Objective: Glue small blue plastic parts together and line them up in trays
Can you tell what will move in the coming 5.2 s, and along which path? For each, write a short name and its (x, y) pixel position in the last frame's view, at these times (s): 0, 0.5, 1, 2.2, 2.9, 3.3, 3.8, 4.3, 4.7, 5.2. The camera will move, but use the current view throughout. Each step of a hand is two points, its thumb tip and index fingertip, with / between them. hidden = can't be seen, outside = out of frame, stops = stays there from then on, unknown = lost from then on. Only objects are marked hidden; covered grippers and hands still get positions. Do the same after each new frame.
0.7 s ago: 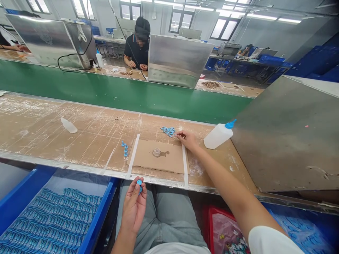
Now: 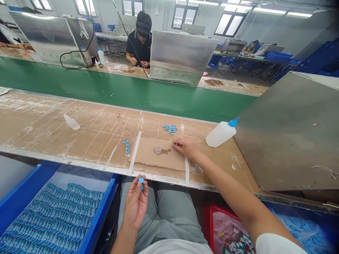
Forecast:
round blue plastic cap: (141, 181) (141, 180) (140, 179) (147, 177) (147, 176) (145, 178) (144, 181) (144, 187) (143, 197) (136, 204)
small blue patterned plastic piece: (173, 143) (165, 145) (159, 146) (152, 175) (151, 176) (149, 176) (149, 177) (149, 180) (147, 185) (142, 191)
left hand: (141, 183)/(139, 176) (141, 184)/(139, 176) (141, 183)/(139, 176) (147, 179)/(148, 173) (147, 178)/(148, 172) (146, 180)/(144, 174) (147, 185)/(143, 177) (147, 189)/(143, 183) (146, 197)/(141, 196) (140, 202)/(135, 201)
right hand: (174, 145)/(172, 144) (166, 146)/(164, 143) (161, 148)/(157, 147) (155, 178)/(154, 171) (154, 177)/(153, 171) (151, 179)/(149, 173) (150, 181)/(149, 175) (147, 185)/(149, 173) (143, 191)/(142, 181) (138, 202)/(140, 188)

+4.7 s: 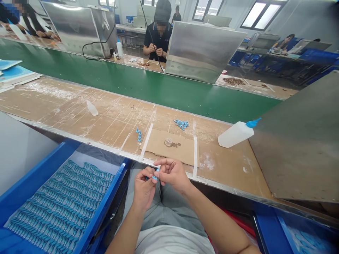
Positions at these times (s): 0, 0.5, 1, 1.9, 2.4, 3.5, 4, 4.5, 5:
round blue plastic cap: (155, 179) (150, 183) (144, 175) (139, 145) hidden (139, 144) stops
round blue plastic cap: hidden hidden hidden (130, 175) (130, 174) (149, 173) (152, 171) stops
round blue plastic cap: hidden hidden hidden (128, 178) (128, 177) (146, 183) (149, 181) hidden hidden
small blue patterned plastic piece: (158, 170) (154, 174) (148, 169) (143, 144) hidden hidden hidden hidden hidden
left hand: (157, 180)/(152, 179) (151, 183)/(147, 181) (145, 177)/(140, 176) (126, 170)/(128, 164) (126, 170)/(130, 161) (146, 172)/(149, 167) (151, 172)/(152, 166) stops
right hand: (155, 174)/(154, 166) (151, 181)/(152, 171) (143, 176)/(147, 167) (141, 144)/(144, 139) (139, 144)/(140, 139) (151, 178)/(149, 168) (172, 152)/(171, 150) (183, 130)/(183, 130) (182, 134)/(180, 134)

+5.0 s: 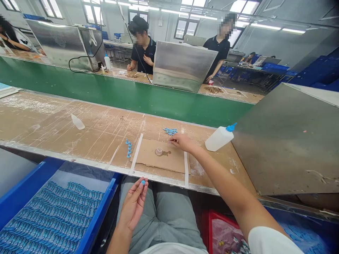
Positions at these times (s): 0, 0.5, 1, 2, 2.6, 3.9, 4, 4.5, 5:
round blue plastic cap: (143, 182) (142, 183) (142, 184) (146, 186) (141, 185) (146, 173) (148, 174) (151, 178) (150, 177)
small blue patterned plastic piece: (170, 140) (168, 143) (163, 147) (149, 180) (149, 179) (164, 150) (161, 160) (156, 176) (155, 176)
left hand: (142, 186)/(142, 178) (141, 186)/(141, 178) (141, 187)/(141, 179) (147, 189)/(145, 179) (143, 187)/(140, 181) (144, 175)/(145, 171) (146, 175)/(148, 171) (150, 179)/(150, 173) (150, 178)/(149, 172)
right hand: (171, 142)/(169, 143) (170, 145)/(167, 143) (166, 147)/(164, 145) (149, 182)/(149, 176) (152, 179)/(152, 174) (165, 151)/(166, 148) (163, 161)/(164, 157) (158, 179)/(158, 173) (157, 180)/(157, 174)

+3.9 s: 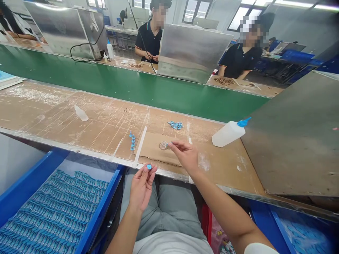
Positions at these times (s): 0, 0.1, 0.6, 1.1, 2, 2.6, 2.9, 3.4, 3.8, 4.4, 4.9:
round blue plastic cap: (149, 167) (151, 168) (155, 172) (154, 171) (155, 175) (156, 188) (157, 191) (157, 196) (154, 198) (151, 179) (145, 177)
round blue plastic cap: hidden hidden hidden hidden (146, 184) (146, 189) (148, 191) (148, 195) (146, 198) hidden hidden
small blue patterned plastic piece: (168, 144) (166, 155) (161, 170) (159, 170) (160, 173) (160, 181) (162, 182) (161, 186) (159, 190) (156, 176) (151, 174)
left hand: (148, 168)/(149, 164) (150, 168)/(151, 164) (154, 173)/(154, 167) (154, 172)/(153, 165) (156, 177)/(154, 170) (158, 189)/(152, 185) (159, 192)/(154, 188) (159, 196)/(153, 193) (156, 197)/(151, 194) (149, 182)/(153, 184) (142, 184)/(146, 176)
right hand: (170, 146)/(171, 142) (167, 156)/(168, 152) (162, 174)/(162, 168) (161, 174)/(161, 169) (160, 177)/(162, 170) (157, 189)/(158, 174) (158, 190)/(158, 174) (158, 193)/(156, 178) (155, 194)/(155, 185) (154, 179)/(159, 171) (148, 178)/(151, 171)

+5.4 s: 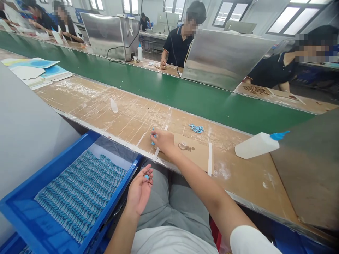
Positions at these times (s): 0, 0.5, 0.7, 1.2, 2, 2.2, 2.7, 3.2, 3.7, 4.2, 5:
round blue plastic cap: (147, 177) (146, 176) (146, 176) (150, 172) (162, 171) (159, 170) (157, 169) (157, 169) (158, 169) (163, 171) (168, 161)
small blue patterned plastic piece: hidden hidden hidden hidden hidden hidden hidden (186, 127) (197, 134) (195, 139) (190, 139)
left hand: (148, 178)/(149, 166) (147, 174)/(149, 165) (146, 172)/(149, 165) (144, 168)/(151, 160) (161, 173)/(162, 167) (159, 173)/(159, 167) (156, 173)/(156, 168) (157, 172)/(156, 167) (158, 172)/(157, 166) (162, 173)/(161, 168) (168, 163)/(167, 159)
right hand: (152, 135)/(152, 134) (152, 135)/(153, 134) (150, 133)/(152, 130) (152, 176)/(150, 171) (171, 172)/(165, 169) (193, 131)/(191, 128) (188, 128)/(187, 125) (185, 130)/(186, 127) (196, 136)/(195, 133) (196, 140)/(195, 138) (191, 140)/(190, 138)

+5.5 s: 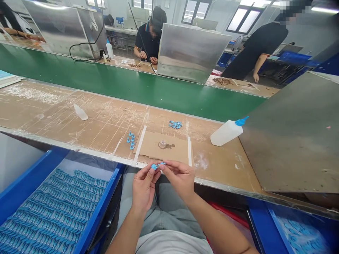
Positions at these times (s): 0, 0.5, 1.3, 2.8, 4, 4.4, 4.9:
round blue plastic cap: (154, 167) (153, 168) (153, 173) (153, 188) (141, 173) (137, 151) (132, 138)
small blue patterned plastic piece: (161, 164) (159, 167) (158, 171) (156, 179) (147, 171) (140, 151) hidden
left hand: (153, 169)/(151, 163) (153, 171)/(151, 165) (156, 178)/(153, 170) (155, 190)/(149, 187) (142, 180)/(142, 173) (124, 164)/(122, 158) (135, 149)/(121, 135)
right hand: (162, 168)/(163, 162) (159, 171)/(160, 164) (158, 174)/(162, 163) (154, 185)/(154, 166) (144, 174)/(147, 165) (139, 152)/(139, 150) (134, 139)/(135, 136)

